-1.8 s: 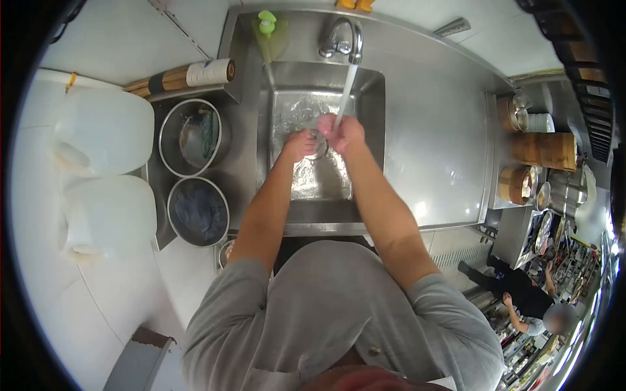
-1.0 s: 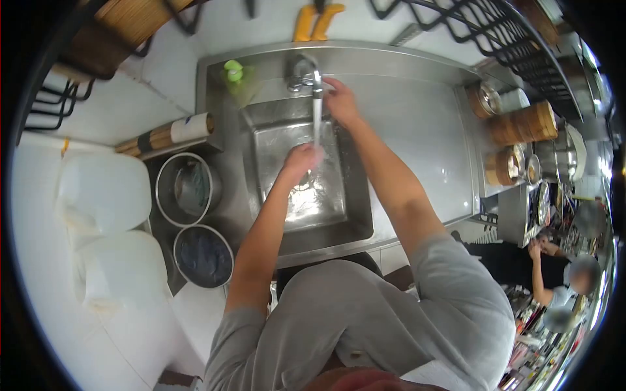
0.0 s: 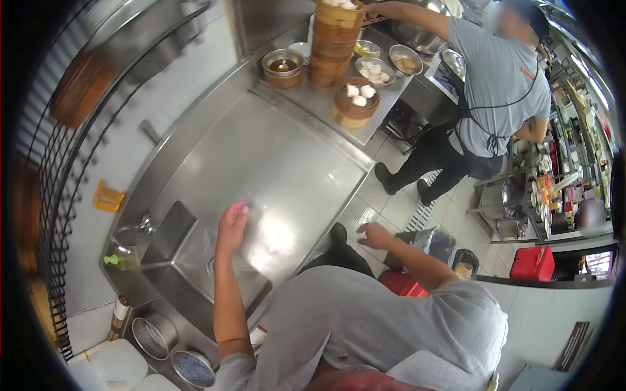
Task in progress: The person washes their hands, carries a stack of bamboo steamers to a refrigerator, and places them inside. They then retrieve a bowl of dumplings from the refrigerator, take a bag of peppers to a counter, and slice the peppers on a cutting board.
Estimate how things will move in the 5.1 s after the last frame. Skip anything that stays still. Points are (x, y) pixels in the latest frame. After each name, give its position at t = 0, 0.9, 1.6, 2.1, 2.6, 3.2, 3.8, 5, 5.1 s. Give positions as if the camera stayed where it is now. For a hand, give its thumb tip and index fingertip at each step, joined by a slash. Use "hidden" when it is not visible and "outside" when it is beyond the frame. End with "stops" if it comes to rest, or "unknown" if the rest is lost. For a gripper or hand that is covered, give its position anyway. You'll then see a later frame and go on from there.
bamboo steamer basket with three dumplings: (355, 103) (356, 100) outside outside outside outside (318, 6) (515, 120) (522, 137)
stack of light and brown bamboo steamers: (337, 22) (337, 22) (337, 22) (337, 22) (337, 22) (315, 31) (325, 51) (504, 165) (508, 176)
stack of dark brown bamboo steamers: (330, 63) (330, 63) (330, 63) (330, 63) (330, 63) (326, 66) (334, 82) hidden hidden
left hand: (245, 209)/(243, 203) (349, 86)/(344, 92) outside outside outside/(300, 10) (308, 43)/(314, 64) (314, 55)/(326, 71) (498, 150)/(494, 160) (505, 158)/(501, 167)
right hand: (358, 240)/(361, 235) (365, 119)/(372, 91) (396, 1)/outside (369, 0)/outside outside (353, 31)/(334, 40) (362, 42)/(342, 48) (523, 171)/(513, 161) (525, 179)/(517, 170)

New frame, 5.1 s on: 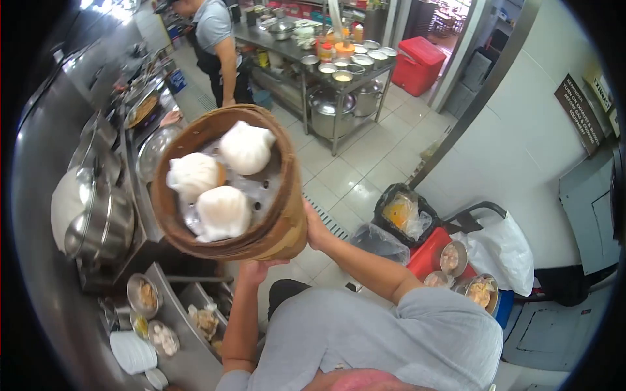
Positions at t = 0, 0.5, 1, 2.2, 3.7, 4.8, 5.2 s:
bamboo steamer basket with three dumplings: (225, 183) (351, 118) (409, 89) (452, 26) outside outside outside
stack of light and brown bamboo steamers: (289, 233) (322, 174) (378, 127) (440, 42) (366, 4) outside outside
stack of dark brown bamboo steamers: hidden hidden hidden (430, 49) (366, 10) outside outside
left hand: (257, 239)/(273, 232) (300, 133)/(317, 147) (364, 84)/(374, 100) (422, 31)/(427, 40) outside/(363, 5) outside outside
right hand: (301, 196)/(283, 199) (349, 156)/(342, 154) (394, 120)/(394, 118) (443, 45)/(439, 46) (373, 5)/(369, 7) outside outside

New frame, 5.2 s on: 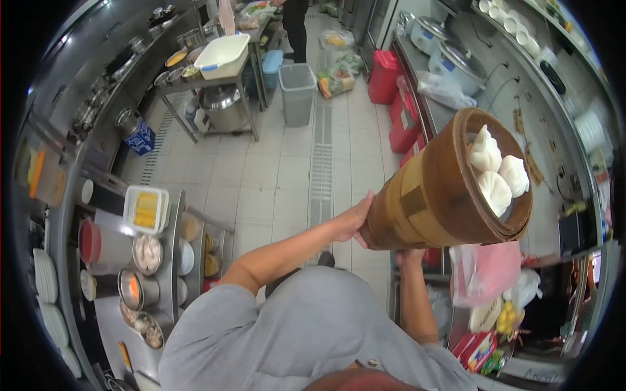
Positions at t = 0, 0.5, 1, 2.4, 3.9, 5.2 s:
bamboo steamer basket with three dumplings: (489, 174) (437, 34) outside outside outside outside
stack of light and brown bamboo steamers: (425, 200) (413, 66) (398, 21) outside outside outside
stack of dark brown bamboo steamers: (383, 223) (388, 96) (381, 43) outside outside outside
left hand: (370, 187)/(385, 201) (377, 70)/(384, 89) (371, 23)/(378, 38) outside outside outside
right hand: (422, 223)/(416, 212) (416, 100)/(410, 100) (400, 45)/(396, 49) outside/(361, 1) outside outside

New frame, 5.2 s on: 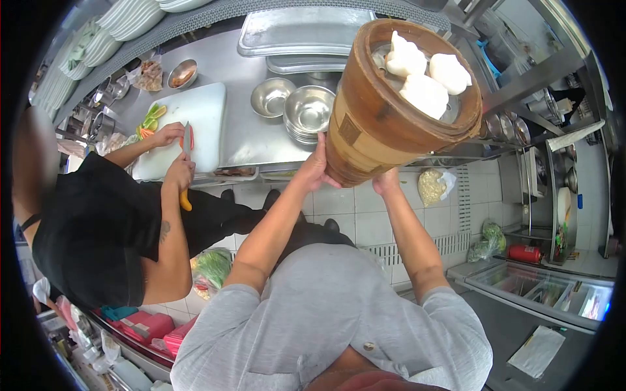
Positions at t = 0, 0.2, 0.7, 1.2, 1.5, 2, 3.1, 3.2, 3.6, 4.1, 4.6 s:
bamboo steamer basket with three dumplings: (418, 80) (386, 56) (347, 26) (342, 22) stops
stack of light and brown bamboo steamers: (370, 127) (348, 113) (326, 88) (328, 79) stops
stack of dark brown bamboo steamers: (350, 166) (336, 156) (319, 136) stops
gray refrigerator door: (479, 371) (479, 371) (479, 371) (479, 371) (479, 371) outside outside outside stops
left hand: (318, 131)/(339, 141) (303, 120)/(327, 131) (285, 105)/(309, 116) (290, 136)/(292, 136) (257, 292)/(258, 288) outside (516, 361)/(533, 355) (526, 370)/(549, 363) outside (298, 372)/(273, 365) (299, 157)/(265, 135)
right hand: (386, 147)/(374, 139) (375, 133)/(362, 127) (359, 106)/(344, 103) (356, 118)/(347, 114) (355, 154)/(350, 157) (302, 242)/(303, 240) (416, 329)/(418, 348) (403, 332)/(402, 349) (354, 357)/(342, 364) (323, 309)/(300, 296) (373, 125)/(373, 89)

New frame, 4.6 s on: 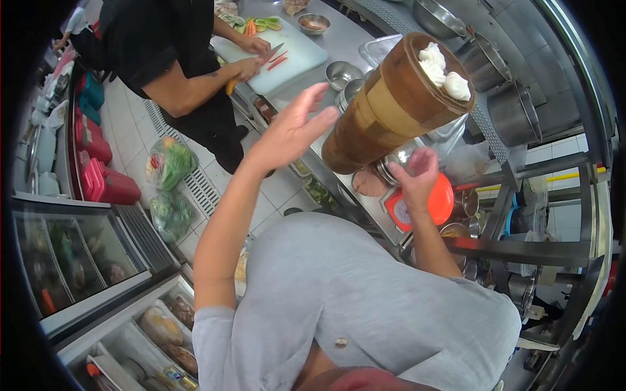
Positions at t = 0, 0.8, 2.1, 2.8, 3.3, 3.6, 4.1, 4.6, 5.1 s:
bamboo steamer basket with three dumplings: (437, 74) (437, 75) (410, 11) (104, 323) (129, 366) (128, 369) hidden hidden hidden
stack of light and brown bamboo steamers: (396, 101) (399, 105) (371, 77) (138, 305) (144, 350) (138, 356) (128, 355) stops
right hand: (389, 166)/(413, 148) (382, 145)/(401, 109) (355, 130)/(369, 88) (153, 298)/(132, 288) (152, 345)/(129, 344) (145, 351)/(128, 351) (132, 359)/(127, 357) (140, 350)/(124, 345) (163, 307)/(150, 305)

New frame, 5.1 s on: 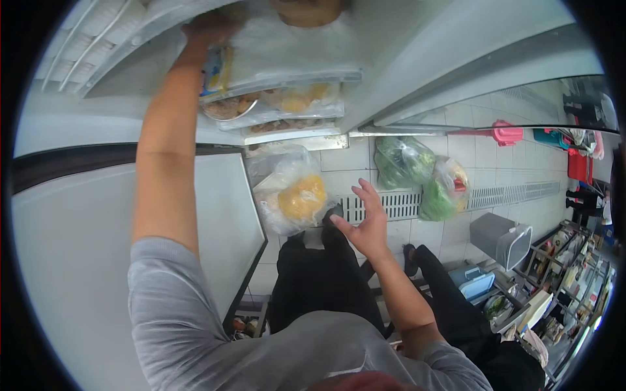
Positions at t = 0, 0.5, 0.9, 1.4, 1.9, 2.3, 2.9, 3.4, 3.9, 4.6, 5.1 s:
gold-wrapped butter block: (233, 15) (337, 43) (339, 49) stops
left hand: (238, 23)/(217, 2) (348, 51)/(309, 50) (335, 72)/(318, 59) (376, 337)/(383, 322) outside outside outside outside unknown
right hand: (337, 218)/(357, 189) (364, 247)/(385, 224) (385, 306)/(405, 291) (370, 382)/(384, 373) outside outside outside outside unknown

